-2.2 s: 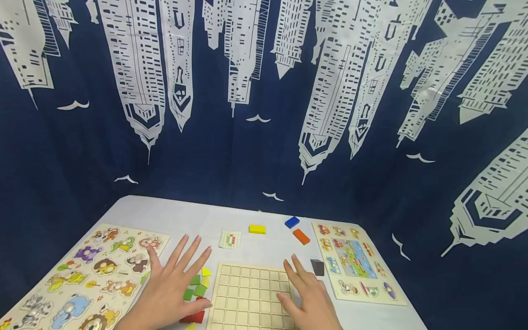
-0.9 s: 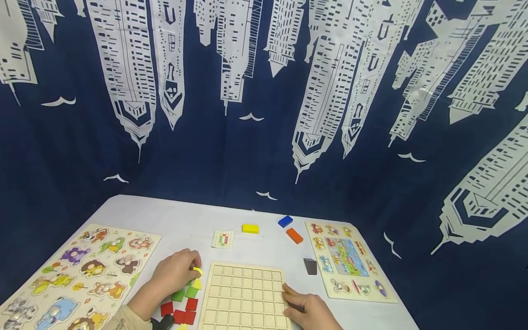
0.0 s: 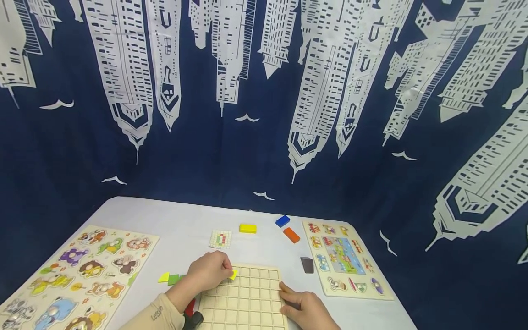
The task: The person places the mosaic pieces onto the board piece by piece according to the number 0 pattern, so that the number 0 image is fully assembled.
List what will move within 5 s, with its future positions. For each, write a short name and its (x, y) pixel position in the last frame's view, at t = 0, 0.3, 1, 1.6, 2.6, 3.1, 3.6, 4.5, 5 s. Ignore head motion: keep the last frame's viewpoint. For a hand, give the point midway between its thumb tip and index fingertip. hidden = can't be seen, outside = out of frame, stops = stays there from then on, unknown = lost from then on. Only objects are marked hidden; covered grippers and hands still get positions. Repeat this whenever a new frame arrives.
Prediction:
red square tile: (164, 308) (164, 308) (164, 308) (164, 308) (167, 304) (167, 301) (183, 294) (245, 281) (245, 280)
left hand: (237, 273) (240, 276) (228, 272) (174, 300) (171, 306) (170, 304) (187, 299) (247, 282) (241, 277)

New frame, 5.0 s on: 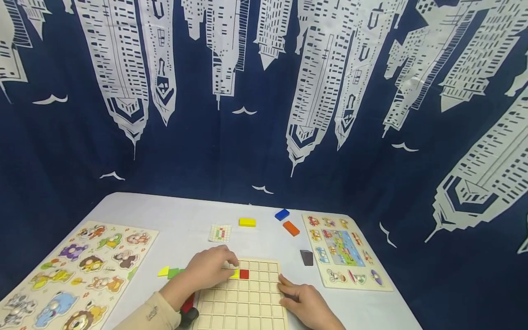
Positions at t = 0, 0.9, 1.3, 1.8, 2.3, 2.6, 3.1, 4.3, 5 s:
yellow quarter-circle tile: (163, 271) (162, 270) (163, 269) (219, 264) (252, 273) stops
green square tile: (173, 272) (173, 272) (173, 272) (173, 272) (173, 272) (173, 272) (173, 272) (175, 270) (227, 277)
left hand: (240, 271) (172, 273) (171, 269) (227, 266) (260, 275) (261, 277) (253, 269) (180, 268) (232, 272)

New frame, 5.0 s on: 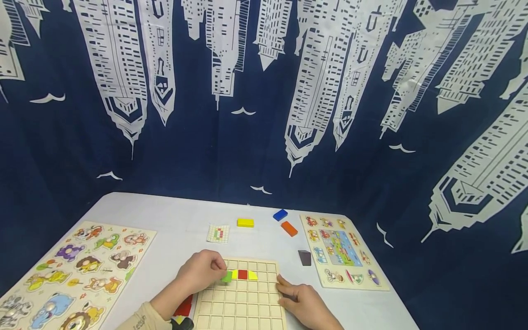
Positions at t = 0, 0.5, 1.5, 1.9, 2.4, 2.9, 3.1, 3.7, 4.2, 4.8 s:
green square tile: (183, 273) (183, 273) (183, 273) (184, 273) (182, 272) (220, 285) (229, 290) (231, 296) stops
left hand: (231, 273) (237, 280) (181, 264) (187, 273) (188, 271) (224, 281) (234, 287) (236, 294) (197, 276) (178, 287)

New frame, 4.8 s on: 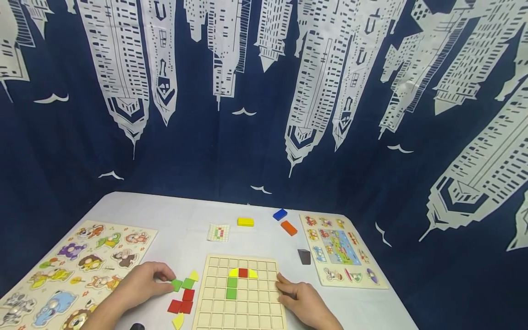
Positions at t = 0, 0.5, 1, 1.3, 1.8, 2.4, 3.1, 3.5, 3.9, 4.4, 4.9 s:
green square tile: (177, 285) (181, 282) (228, 298) (231, 304) stops
yellow quarter-circle tile: (194, 276) (194, 276) (194, 276) (194, 276) (194, 276) (194, 276) (196, 274) (202, 274) (230, 322) stops
left hand: (180, 285) (186, 278) (233, 295) (238, 304) (237, 302) (201, 272) (204, 275) (211, 278) (238, 322) stops

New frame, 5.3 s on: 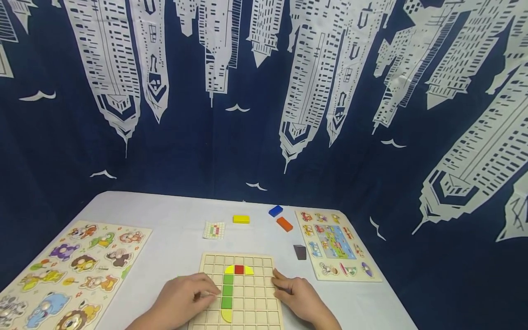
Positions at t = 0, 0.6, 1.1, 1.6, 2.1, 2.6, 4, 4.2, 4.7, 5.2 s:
green square tile: (182, 281) (182, 281) (186, 278) (226, 304) (239, 317) stops
red square tile: (185, 293) (185, 293) (185, 293) (185, 293) (185, 293) hidden (190, 289) (214, 289) (249, 278) (249, 280)
left hand: (224, 295) (185, 282) (191, 282) (232, 306) (243, 323) (205, 287) (198, 286) (221, 283) (253, 274) (243, 264)

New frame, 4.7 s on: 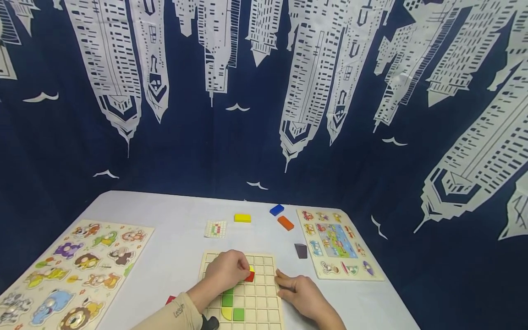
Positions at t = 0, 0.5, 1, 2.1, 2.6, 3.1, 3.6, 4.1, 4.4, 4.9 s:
red square tile: (171, 300) (172, 301) (173, 303) (177, 290) (235, 289) (249, 290) stops
red square tile: (182, 303) (182, 303) (182, 303) (182, 303) (182, 303) (182, 303) (182, 303) (184, 303) (183, 302) (235, 291)
left hand: (254, 273) (243, 262) (182, 294) (185, 288) (239, 285) (254, 286) (212, 275) (189, 303) (190, 300) (240, 289)

